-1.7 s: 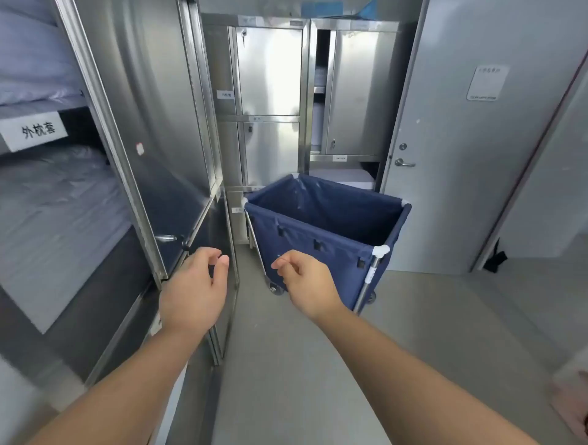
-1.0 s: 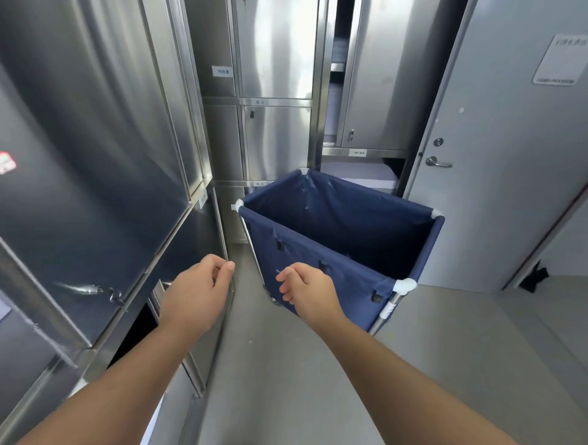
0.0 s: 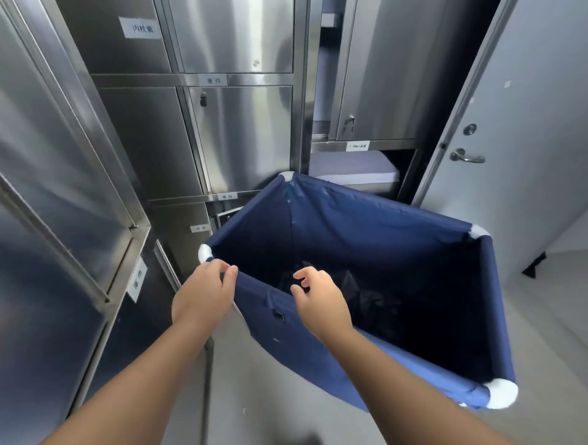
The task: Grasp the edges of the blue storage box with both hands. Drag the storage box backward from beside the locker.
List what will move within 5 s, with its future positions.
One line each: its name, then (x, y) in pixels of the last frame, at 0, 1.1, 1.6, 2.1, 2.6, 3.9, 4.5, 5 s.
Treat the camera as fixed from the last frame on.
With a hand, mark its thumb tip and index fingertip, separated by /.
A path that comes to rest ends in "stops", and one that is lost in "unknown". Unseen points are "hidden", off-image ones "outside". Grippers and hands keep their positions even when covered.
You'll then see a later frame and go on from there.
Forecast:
blue fabric storage cart: (354, 284) (354, 284) (353, 279) (367, 277) (397, 284) (434, 282) (422, 276) (424, 277)
left hand: (229, 265)/(231, 274) (234, 218)/(230, 213) (234, 232)/(228, 222) (238, 240)/(241, 233) (268, 258)/(275, 246) (335, 274)/(352, 269) (333, 273)/(347, 273) (331, 265)/(342, 262)
right hand: (296, 285)/(296, 276) (257, 221)/(262, 207) (262, 232)/(267, 221) (265, 246)/(270, 236) (274, 266)/(282, 259) (342, 307)/(348, 301) (353, 318)/(360, 319) (347, 303)/(354, 301)

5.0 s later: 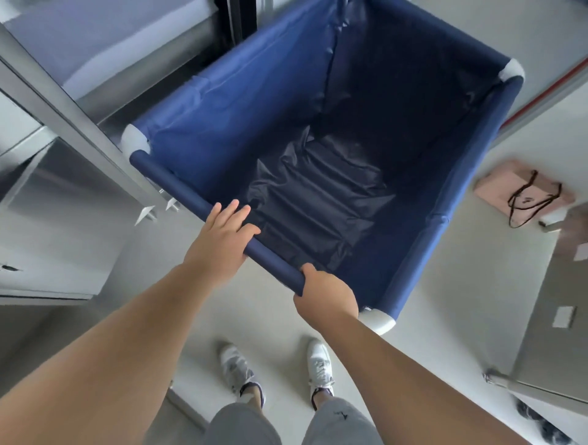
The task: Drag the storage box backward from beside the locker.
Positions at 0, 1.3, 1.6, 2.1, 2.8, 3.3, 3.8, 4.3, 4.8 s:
blue fabric storage cart: (326, 151) (334, 132) (335, 130) (351, 123) (386, 93) (411, 69) (443, 41) (470, 21) (494, 4)
left hand: (239, 249)/(250, 231) (209, 191)/(230, 193) (212, 184)/(229, 179) (228, 156)/(240, 162) (269, 127)/(278, 134) (304, 96)/(311, 103) (341, 69)/(350, 75) (376, 48)/(384, 51) (413, 26)/(418, 30)
right hand: (300, 289)/(305, 278) (282, 247)/(286, 242) (292, 251)/(289, 247) (305, 230)/(301, 226) (350, 193)/(346, 191) (380, 160)/(375, 157) (417, 129)/(413, 125) (448, 100)/(444, 97) (480, 71)/(475, 69)

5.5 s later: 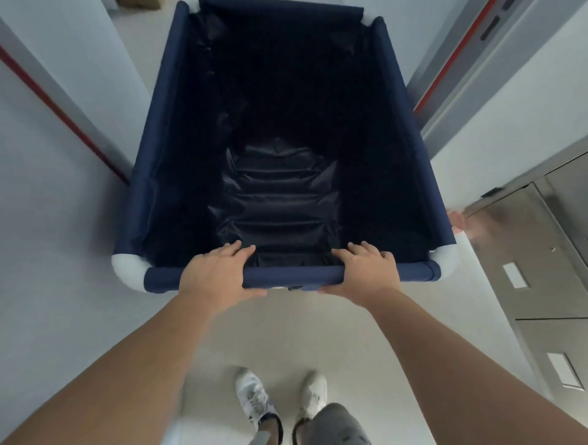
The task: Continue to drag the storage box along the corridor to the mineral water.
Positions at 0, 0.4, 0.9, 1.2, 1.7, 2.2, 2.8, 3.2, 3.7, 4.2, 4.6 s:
blue fabric storage cart: (283, 151) (288, 93) (284, 46) (283, 20) outside outside outside outside outside outside outside
left hand: (268, 287)/(253, 242) (273, 208)/(254, 191) (271, 132)/(254, 147) (271, 99)/(256, 116) (272, 54)/(259, 58) (278, 16)/(266, 33) outside/(272, 6) outside outside outside outside
right hand: (314, 286)/(332, 249) (307, 205)/(323, 178) (308, 128)/(318, 133) (306, 95)/(317, 98) (302, 52)/(315, 64) (306, 16)/(318, 34) outside/(321, 1) outside outside outside outside

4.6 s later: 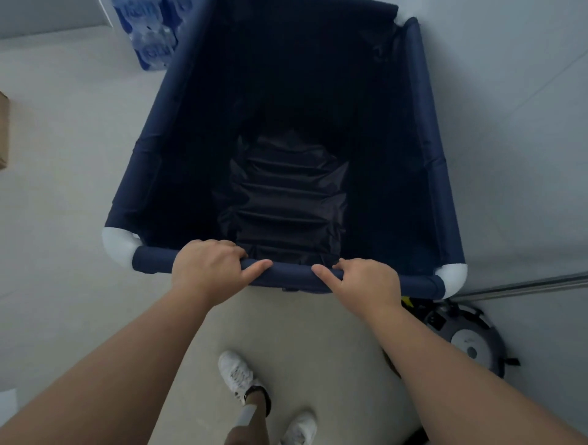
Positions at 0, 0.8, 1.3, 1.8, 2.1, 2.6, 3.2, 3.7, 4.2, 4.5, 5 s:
blue fabric storage cart: (294, 145) (298, 92) (315, 62) (327, 44) (323, 29) (312, 22) (325, 13) (336, 11) (340, 10) (341, 12) (345, 13)
left hand: (265, 258)/(242, 264) (288, 184)/(257, 205) (326, 150)/(295, 172) (348, 131)/(319, 156) (343, 118)/(316, 141) (337, 112)/(313, 133) (358, 96)/(335, 118) (377, 91)/(352, 118) (377, 91)/(353, 116) (374, 94)/(353, 115) (365, 97)/(348, 116)
right hand: (318, 265)/(339, 275) (340, 210)/(341, 203) (380, 166)/(378, 165) (396, 145)/(391, 146) (368, 123)/(364, 124) (353, 130)/(353, 131) (385, 111)/(378, 115) (400, 105)/(395, 109) (400, 106)/(394, 109) (389, 113)/(382, 106) (388, 109)/(386, 108)

